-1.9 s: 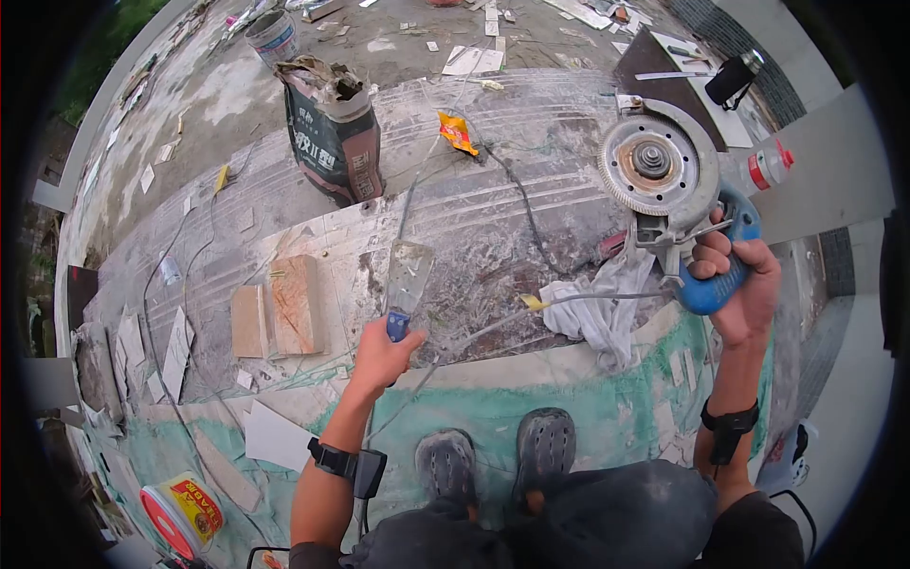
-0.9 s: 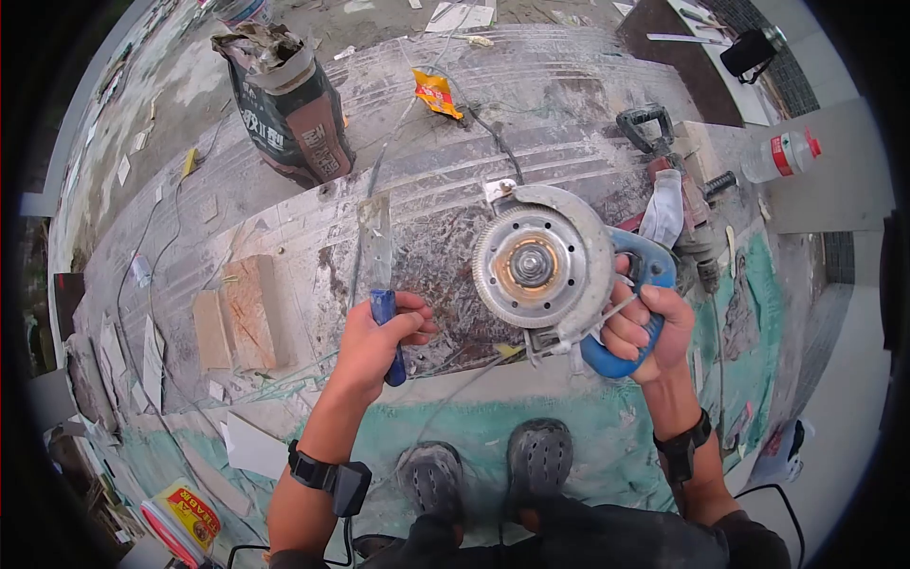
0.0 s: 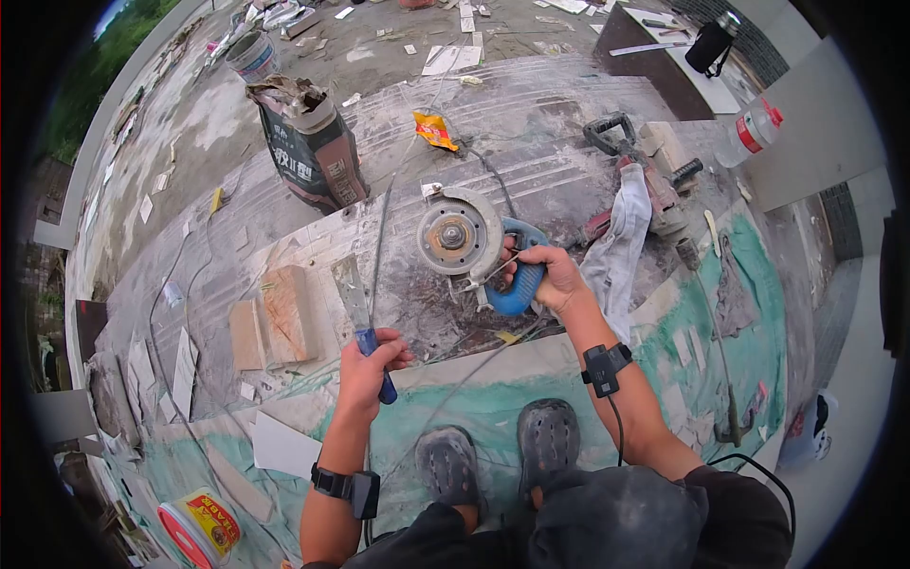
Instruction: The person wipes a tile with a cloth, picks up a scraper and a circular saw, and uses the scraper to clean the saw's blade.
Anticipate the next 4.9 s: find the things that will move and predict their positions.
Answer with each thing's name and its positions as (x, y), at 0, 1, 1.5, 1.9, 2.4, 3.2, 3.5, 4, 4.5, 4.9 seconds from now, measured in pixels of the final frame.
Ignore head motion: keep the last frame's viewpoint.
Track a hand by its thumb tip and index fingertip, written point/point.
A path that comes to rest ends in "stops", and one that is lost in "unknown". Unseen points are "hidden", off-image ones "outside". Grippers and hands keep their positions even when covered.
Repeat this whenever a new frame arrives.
metal scraper with blue handle: (361, 321) (358, 318) (378, 291) (373, 279) (372, 278) (367, 275) (366, 272) (368, 268) (371, 264) (373, 262)
left hand: (397, 344)/(395, 335) (392, 342)/(390, 334) (380, 324)/(364, 311) (374, 313)/(357, 295) (370, 307)/(355, 286) (363, 305)/(349, 285) (363, 300)/(348, 281) (367, 296)/(350, 275) (371, 294)/(353, 274) (376, 290)/(357, 273)
right hand: (524, 249)/(509, 241) (521, 234)/(521, 242) stops

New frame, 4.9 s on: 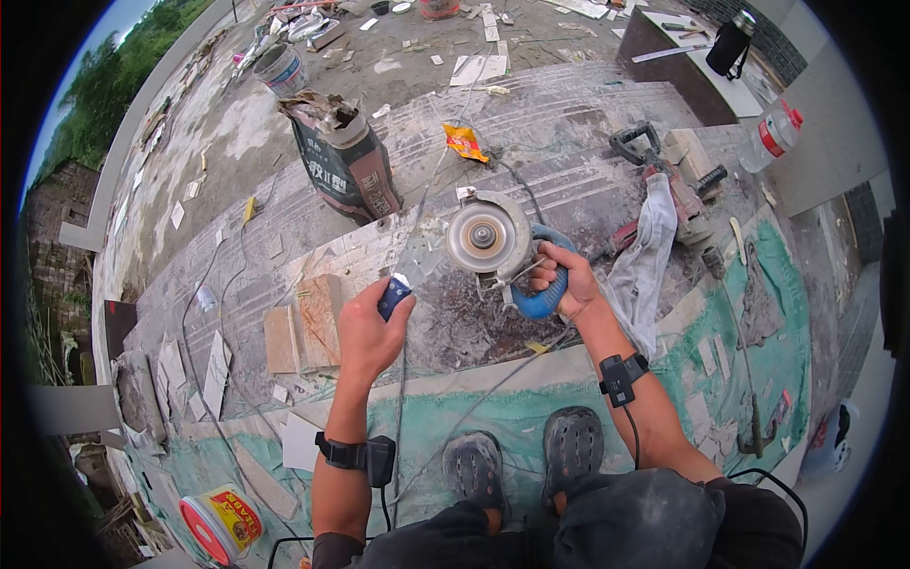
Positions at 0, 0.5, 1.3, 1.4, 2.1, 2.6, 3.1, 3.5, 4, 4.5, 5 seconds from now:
metal scraper with blue handle: (408, 273) (418, 268) (432, 278) (433, 278) (442, 281) (441, 286) (426, 294) (433, 285) (426, 287) stops
left hand: (411, 300)/(392, 283) (419, 300)/(400, 280) (439, 320)/(420, 298) (443, 319)/(420, 297) (456, 323)/(435, 301) (445, 329)/(425, 306) (431, 336)/(415, 313) (438, 322)/(418, 302) stops

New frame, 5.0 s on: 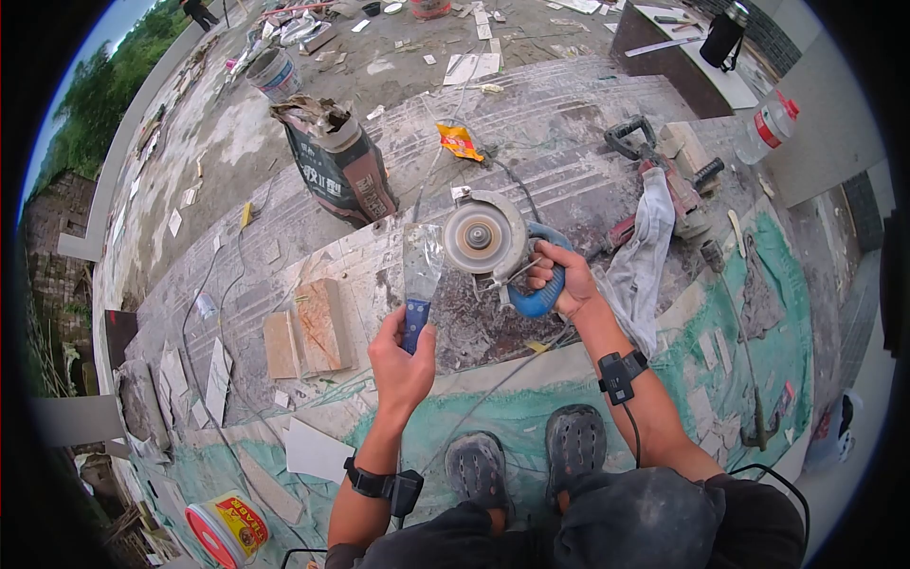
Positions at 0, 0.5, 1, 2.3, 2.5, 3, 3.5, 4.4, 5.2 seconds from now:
metal scraper with blue handle: (419, 289) (418, 289) (424, 291) (416, 288) (419, 289) (417, 288) (417, 286) (396, 281) (400, 267)
left hand: (429, 327)/(410, 309) (427, 327)/(408, 309) (432, 328)/(413, 310) (424, 326)/(404, 308) (427, 328)/(408, 309) (426, 327)/(406, 309) (425, 325)/(405, 306) (401, 318)/(384, 305) (386, 287)/(367, 270)

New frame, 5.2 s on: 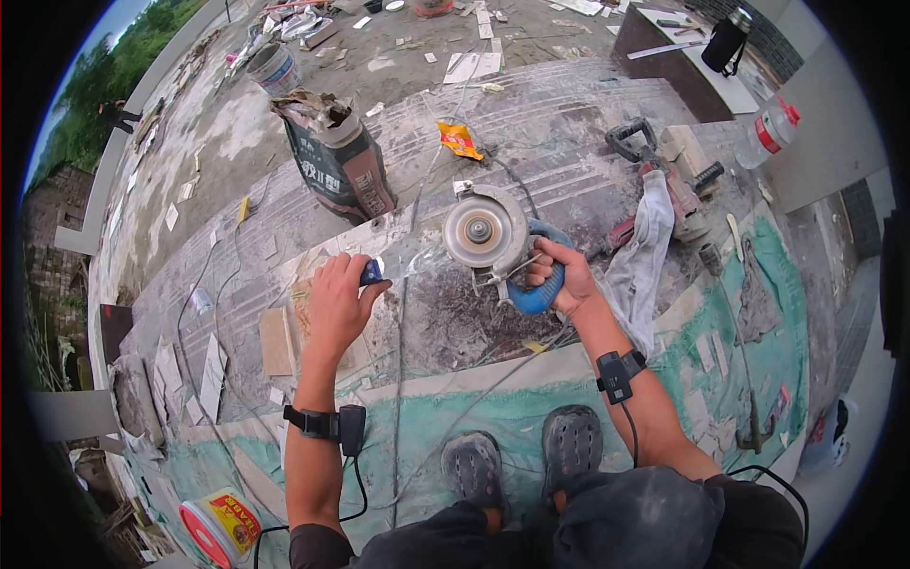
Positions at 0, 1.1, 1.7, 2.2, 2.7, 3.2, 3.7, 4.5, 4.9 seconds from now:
metal scraper with blue handle: (400, 265) (402, 259) (405, 258) (405, 255) (402, 253) (396, 255) (379, 245) (432, 300) (429, 300)
left hand: (385, 284)/(366, 266) (386, 277)/(371, 255) (391, 278)/(378, 255) (390, 274)/(377, 252) (387, 272)/(373, 250) (382, 275)/(368, 254) (367, 274)/(352, 254) (424, 310)/(434, 331) (423, 311)/(432, 333)

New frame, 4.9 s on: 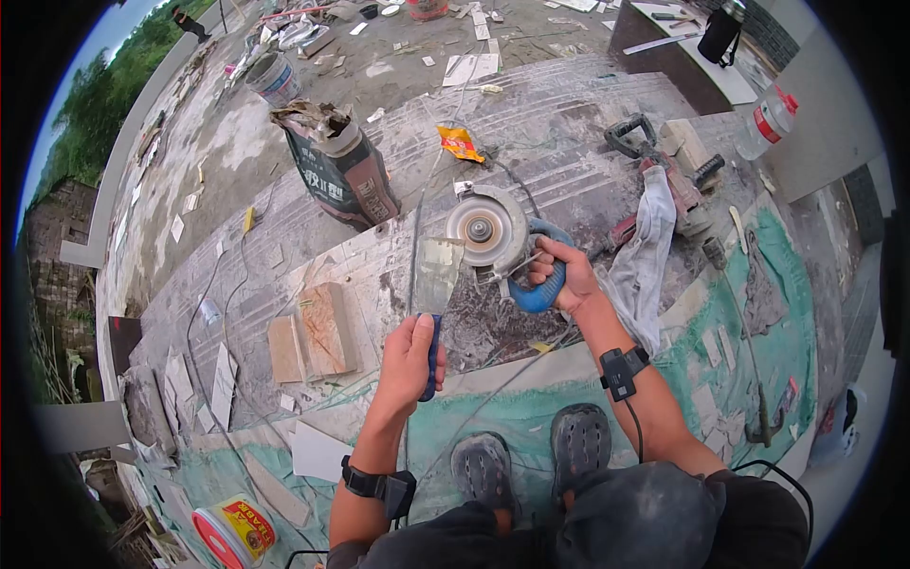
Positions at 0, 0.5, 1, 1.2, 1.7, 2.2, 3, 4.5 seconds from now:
metal scraper with blue handle: (432, 304) (431, 304) (431, 307) (432, 307) (402, 292) (421, 299) (423, 270) (424, 267)
left hand: (427, 315)/(436, 337) (425, 315)/(435, 335) (427, 318)/(437, 339) (429, 319)/(438, 338) (404, 330)/(399, 318) (409, 335)/(401, 315) (402, 290)/(403, 314) (403, 300)/(391, 273)

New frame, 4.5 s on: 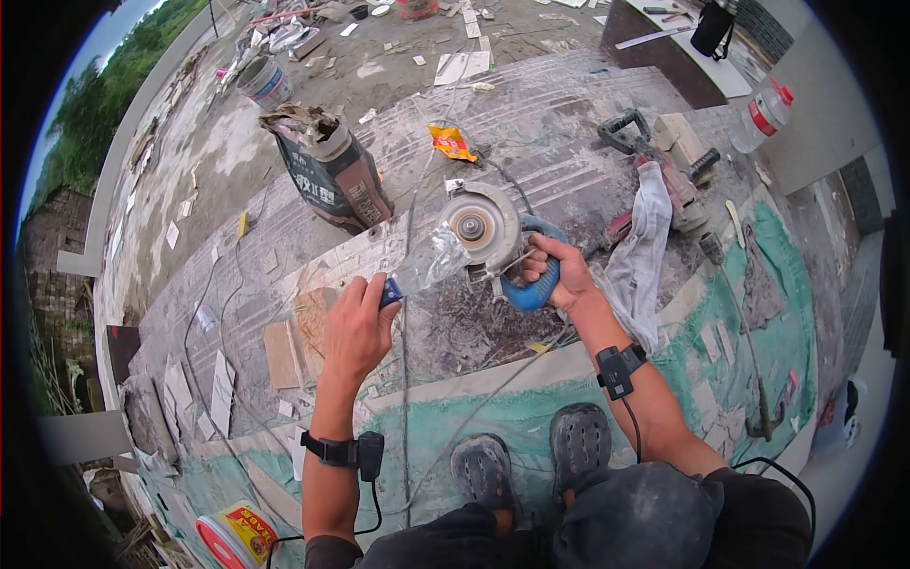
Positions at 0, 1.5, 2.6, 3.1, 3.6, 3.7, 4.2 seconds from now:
left hand: (396, 306)/(383, 279) (395, 319)/(383, 291) stops

